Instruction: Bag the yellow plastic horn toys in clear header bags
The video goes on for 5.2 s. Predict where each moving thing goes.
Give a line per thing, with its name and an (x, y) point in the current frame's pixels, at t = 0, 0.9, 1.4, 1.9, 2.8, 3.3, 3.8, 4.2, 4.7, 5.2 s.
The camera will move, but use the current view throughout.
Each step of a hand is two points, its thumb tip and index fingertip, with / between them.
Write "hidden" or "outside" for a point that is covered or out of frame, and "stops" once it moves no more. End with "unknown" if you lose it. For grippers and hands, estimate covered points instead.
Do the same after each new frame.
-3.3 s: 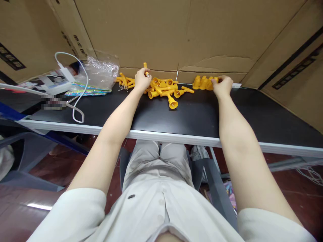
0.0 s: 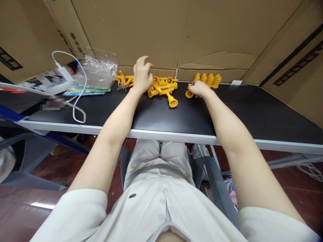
yellow horn-shaped corkscrew body: (190, 93) (179, 73) (176, 73) (178, 75) (178, 76) (176, 79) (176, 79) (176, 79) (181, 78) (202, 78)
yellow T-handle with metal spiral: (182, 79) (170, 61) (163, 61) (164, 75) (164, 76) (166, 81) (165, 77) (164, 77) (168, 81) (160, 77)
left hand: (155, 78)/(157, 69) (165, 81)/(172, 66) (162, 76)/(168, 66) (164, 81)/(168, 73) (164, 84)/(168, 74) (166, 86)/(165, 81) (162, 84)/(168, 74) (162, 85)/(168, 74) (165, 88)/(165, 82) (155, 81)/(160, 76)
right hand: (186, 88)/(189, 86) (176, 78)/(172, 68) (174, 78)/(169, 69) (177, 73)/(174, 73) (176, 74)/(175, 77) (179, 73)/(173, 78) (177, 80)/(173, 77) (177, 80)/(175, 79) (180, 74)/(178, 74) (199, 79)/(200, 76)

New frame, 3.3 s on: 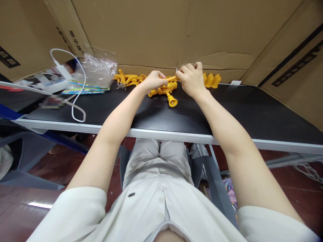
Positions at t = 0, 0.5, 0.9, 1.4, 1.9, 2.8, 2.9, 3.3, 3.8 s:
yellow horn-shaped corkscrew body: (176, 78) (176, 78) (176, 78) (181, 77) (202, 78) (195, 84) stops
yellow T-handle with metal spiral: (166, 80) (164, 76) (164, 76) (168, 81) (160, 76) (120, 62) (122, 65) (126, 72) (125, 73)
left hand: (166, 85)/(165, 80) (162, 83)/(168, 73) (162, 85)/(168, 73) (165, 87)/(165, 82) (155, 80)/(159, 75) (130, 75)/(126, 67) (131, 77)/(128, 69) (134, 82)/(132, 75) (133, 82)/(131, 75)
right hand: (178, 73)/(172, 78) (177, 80)/(173, 76) (177, 80)/(175, 79) (180, 73)/(177, 73) (198, 79)/(199, 76) (195, 91)/(194, 90) (194, 91)/(194, 89) (191, 92)/(193, 87) (192, 93)/(193, 89)

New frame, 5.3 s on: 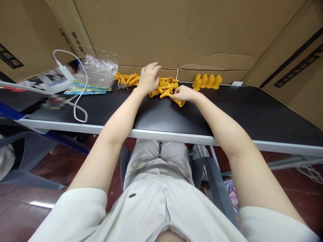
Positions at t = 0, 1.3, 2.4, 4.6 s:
yellow horn-shaped corkscrew body: (179, 101) (179, 77) (196, 72) (204, 82)
yellow T-handle with metal spiral: (167, 94) (168, 82) (169, 85) (129, 75)
left hand: (158, 80)/(164, 71) (170, 85)/(168, 82) (172, 90)/(169, 90) (135, 85)/(134, 79)
right hand: (169, 99)/(175, 98) (182, 74)/(176, 74) (190, 72)/(192, 69) (195, 88)/(200, 78)

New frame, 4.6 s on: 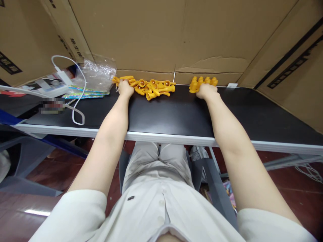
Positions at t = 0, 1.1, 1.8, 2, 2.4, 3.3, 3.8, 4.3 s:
yellow horn-shaped corkscrew body: (171, 89) (171, 86) (173, 83) (173, 84) (173, 84) (208, 88) (207, 85) (206, 86)
yellow T-handle with metal spiral: (159, 91) (162, 85) (161, 82) (161, 82) (161, 83) (144, 70) (123, 70) (123, 78)
left hand: (132, 88)/(131, 82) (161, 89)/(164, 85) (159, 87)/(162, 79) (159, 87)/(162, 80) (160, 88)/(162, 81) (144, 74)/(146, 72) (138, 80)/(131, 68) (140, 88)/(132, 77)
right hand: (191, 90)/(196, 81) (170, 88)/(169, 83) (171, 85)/(170, 80) (170, 87)/(170, 81) (172, 87)/(170, 82) (207, 87)/(209, 86) (205, 89)/(210, 83) (204, 92)/(207, 86)

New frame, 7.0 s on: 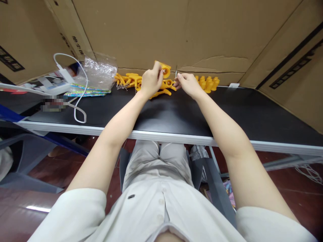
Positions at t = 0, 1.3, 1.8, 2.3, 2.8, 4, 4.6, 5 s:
yellow horn-shaped corkscrew body: (165, 71) (175, 76) (174, 79) (177, 78) (180, 77) hidden (216, 86) (216, 85)
yellow T-handle with metal spiral: (156, 66) (156, 70) (160, 78) (163, 81) (165, 83) hidden (128, 68) (131, 73)
left hand: (161, 72)/(162, 72) (156, 79)/(161, 68) (157, 82)/(161, 71) (162, 85)/(164, 80) (165, 87)/(165, 85) unknown
right hand: (172, 73)/(171, 81) (174, 80)/(170, 75) (174, 82)/(170, 76) (175, 74)/(172, 75) (182, 73)/(175, 76) unknown

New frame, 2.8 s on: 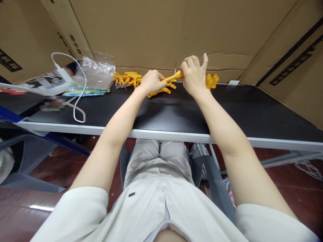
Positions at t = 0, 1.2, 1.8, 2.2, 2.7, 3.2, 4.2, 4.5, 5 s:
yellow horn-shaped corkscrew body: (179, 75) hidden (215, 83) stops
yellow T-handle with metal spiral: (164, 81) hidden (126, 67) (130, 72) (135, 75) stops
yellow horn-shaped corkscrew body: (151, 94) (151, 94) (151, 94) (151, 94) (151, 94) (151, 94) (181, 91) (179, 79) (173, 81)
yellow T-handle with metal spiral: (166, 90) (166, 90) (166, 90) (166, 90) (166, 90) (168, 90) (171, 89) (167, 76) (161, 78)

